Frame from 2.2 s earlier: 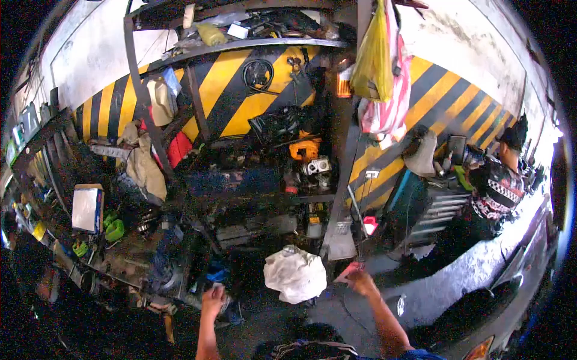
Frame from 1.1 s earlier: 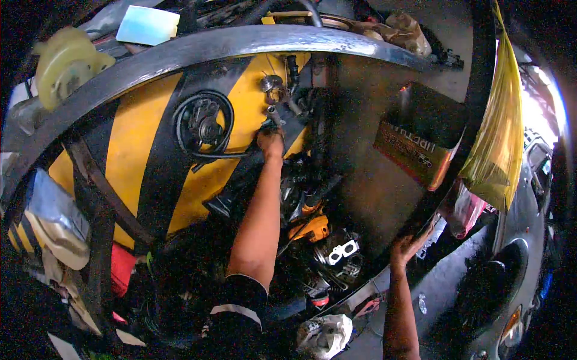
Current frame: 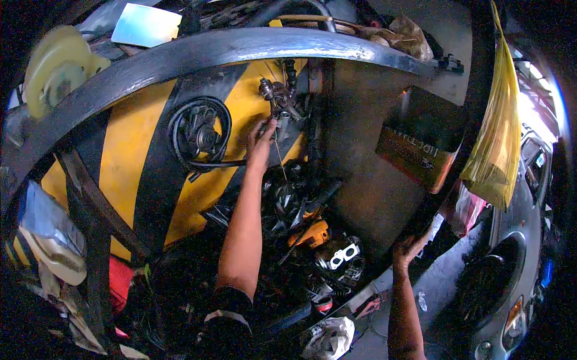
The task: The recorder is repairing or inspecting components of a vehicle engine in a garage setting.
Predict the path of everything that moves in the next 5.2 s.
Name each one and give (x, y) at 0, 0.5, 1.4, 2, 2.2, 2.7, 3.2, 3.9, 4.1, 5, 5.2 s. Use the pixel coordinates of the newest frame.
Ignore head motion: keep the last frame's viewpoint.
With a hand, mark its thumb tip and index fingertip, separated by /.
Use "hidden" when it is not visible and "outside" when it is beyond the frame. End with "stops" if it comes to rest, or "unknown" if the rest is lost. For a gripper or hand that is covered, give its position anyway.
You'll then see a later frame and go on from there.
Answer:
silver cylindrical metal socket: (284, 124) (280, 117) (268, 121) (270, 121) (288, 122) (288, 129) (292, 113) (302, 131) (298, 140) (293, 155) (299, 155)
thin metal rod: (279, 153) (269, 154) (254, 162) (263, 161) (275, 155) (275, 152) hidden hidden hidden hidden hidden
bunch of metal engine parts on a wire: (275, 94) (272, 93) (268, 92) (255, 89) stops
left hand: (274, 121)/(271, 117) (272, 120)/(265, 117) (259, 113)/(261, 121) (262, 127)/(264, 121) (275, 120)/(275, 118) (275, 120)/(276, 116) (277, 110)/(277, 108) (274, 110)/(274, 109) (265, 117)/(265, 114) (276, 137)/(275, 135) (278, 137)/(276, 133)
right hand: (413, 231)/(431, 219) (413, 231)/(432, 217) (391, 245)/(413, 234) (266, 126)/(277, 114) (283, 121)/(291, 116) (297, 115)/(290, 118) (288, 109)/(293, 107) (318, 121)/(307, 117) (314, 129)/(305, 125) (303, 141)/(298, 135) (309, 143)/(302, 138)

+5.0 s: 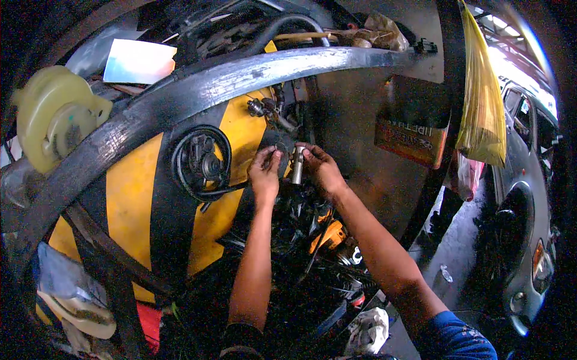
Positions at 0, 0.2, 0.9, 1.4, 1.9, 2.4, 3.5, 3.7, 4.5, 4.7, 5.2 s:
silver cylindrical metal socket: (298, 166) (303, 164) (292, 169) (288, 156) (292, 161) (288, 164) (294, 165) (299, 166) (300, 166) (302, 164) (293, 141)
right hand: (304, 150)/(298, 145) (310, 150)/(302, 148) (296, 153)/(292, 148) (286, 157)/(291, 140) (290, 152)/(296, 139) (288, 152)/(285, 145) (291, 149)/(288, 148) (293, 148)/(289, 148) (292, 148)/(287, 148) (294, 147)/(289, 146) (289, 135)/(297, 129)

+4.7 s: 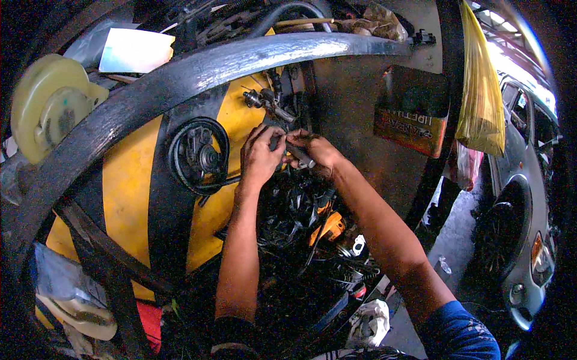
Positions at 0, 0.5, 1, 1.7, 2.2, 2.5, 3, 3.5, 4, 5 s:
silver cylindrical metal socket: (300, 155) (290, 132) hidden hidden hidden hidden hidden hidden hidden hidden
left hand: (283, 139)/(279, 133) (274, 135)/(269, 133) (278, 134)/(275, 129) (280, 121)/(270, 105) (269, 132)/(263, 127) (273, 127)/(267, 125) (272, 124)/(266, 123) (270, 130)/(261, 127) (270, 136)/(263, 131) (261, 145)/(259, 145)
right hand: (291, 138)/(286, 137) (286, 125)/(294, 120) (290, 135)/(295, 118) (293, 120)/(294, 97) (280, 124)/(288, 111) (283, 127)/(290, 109) (290, 137)/(292, 112) (292, 138)/(284, 119) (287, 142)/(280, 126) (290, 135)/(293, 123)

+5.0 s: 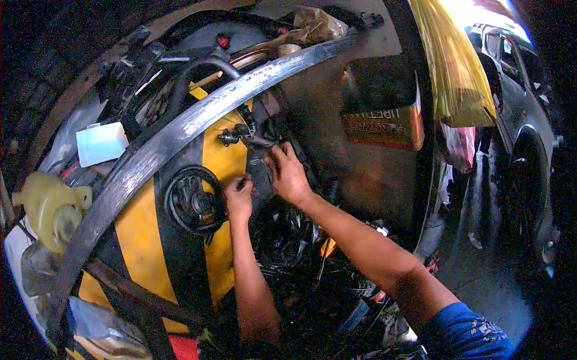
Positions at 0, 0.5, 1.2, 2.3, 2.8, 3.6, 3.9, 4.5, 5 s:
silver cylindrical metal socket: hidden hidden (280, 179) (326, 232) (369, 260) (377, 261) (354, 263) (335, 269) (343, 256)
thin metal rod: hidden hidden hidden (249, 159) (272, 174) (313, 232) (314, 235) (296, 249) (296, 245)
left hand: (250, 177)/(249, 177) (251, 168)/(252, 168) (250, 169)/(255, 167) (255, 164)/(247, 161) (267, 161)/(261, 162) (319, 223)/(320, 221) (325, 240)/(327, 240) (312, 247)/(312, 244) (312, 249)/(316, 244)
right hand: (272, 162)/(272, 151) (272, 164)/(273, 153) (271, 164)/(272, 161) (321, 211)/(322, 209) (366, 241)/(364, 239) (381, 240)/(379, 241) (356, 245)/(351, 244) (342, 263)/(336, 249) (339, 273)/(343, 242)

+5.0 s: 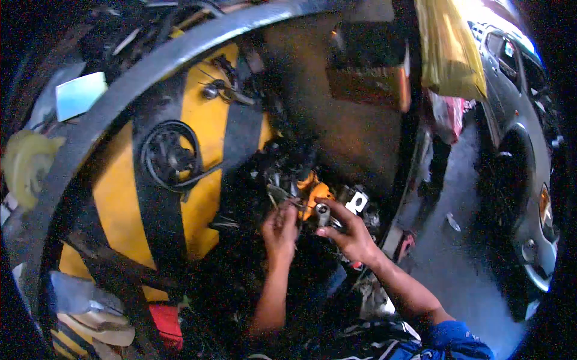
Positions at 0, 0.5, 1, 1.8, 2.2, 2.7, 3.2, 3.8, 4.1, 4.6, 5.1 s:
silver cylindrical metal socket: (323, 215) (323, 240) (339, 266) (354, 272) (358, 273) (371, 273) (380, 278) (380, 281) (373, 281) (373, 281) (361, 278)
thin metal rod: (274, 202) (286, 231) (310, 257) (348, 274) (350, 272) hidden hidden (379, 275) (386, 265) (401, 258) (431, 217)
left hand: (290, 207)/(294, 203) (301, 232)/(300, 229) (327, 259)/(320, 256) (362, 275)/(358, 272) (362, 276)/(354, 270) (373, 281)/(365, 271) (386, 280)/(379, 266) (385, 282)/(375, 273) (380, 284)/(370, 279) (380, 283)/(369, 278) (363, 280)/(360, 276)
right hand: (318, 232)/(323, 200) (321, 255)/(322, 228) (343, 279)/(342, 259) (362, 284)/(358, 262) (368, 285)/(362, 263) (378, 267)/(376, 252) (383, 268)/(382, 264) (386, 266)/(383, 264) (397, 252)/(396, 252) (423, 239)/(422, 233) (435, 226)/(430, 226)

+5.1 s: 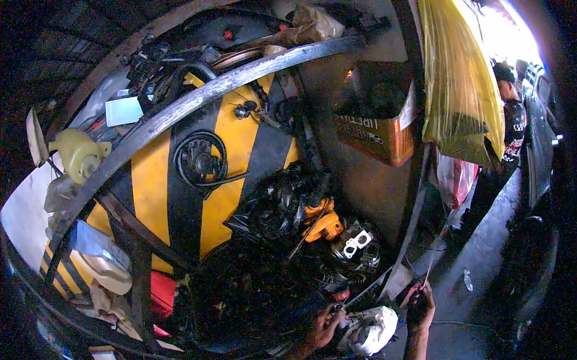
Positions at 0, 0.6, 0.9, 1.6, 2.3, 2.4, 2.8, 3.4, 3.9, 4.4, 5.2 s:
silver cylindrical metal socket: (338, 310) (271, 230) (236, 147) (231, 124) (239, 127) (236, 127) (228, 127) (226, 126) (227, 126) (225, 126) (230, 124)
thin metal rod: (427, 274) (443, 206) (438, 210) (438, 211) (440, 210) (440, 210) (439, 209) (441, 209) (441, 209) (442, 209) (446, 207)
left hand: (338, 313)/(339, 308) (284, 218)/(283, 219) (248, 133)/(236, 128) (244, 120)/(230, 109) (250, 122)/(234, 113) (247, 124)/(231, 115) (241, 122)/(230, 111) (239, 124)/(228, 112) (241, 122)/(229, 111) (236, 123)/(227, 114) (247, 120)/(233, 111)
right hand: (428, 286)/(424, 284) (437, 207)/(437, 202) (432, 210)/(429, 207) (426, 217)/(433, 207) (434, 211)/(430, 208) (432, 211)/(430, 208) (431, 211)/(430, 207) (431, 211)/(432, 207) (431, 211)/(432, 207) (428, 214)/(430, 207) (434, 210)/(431, 208)

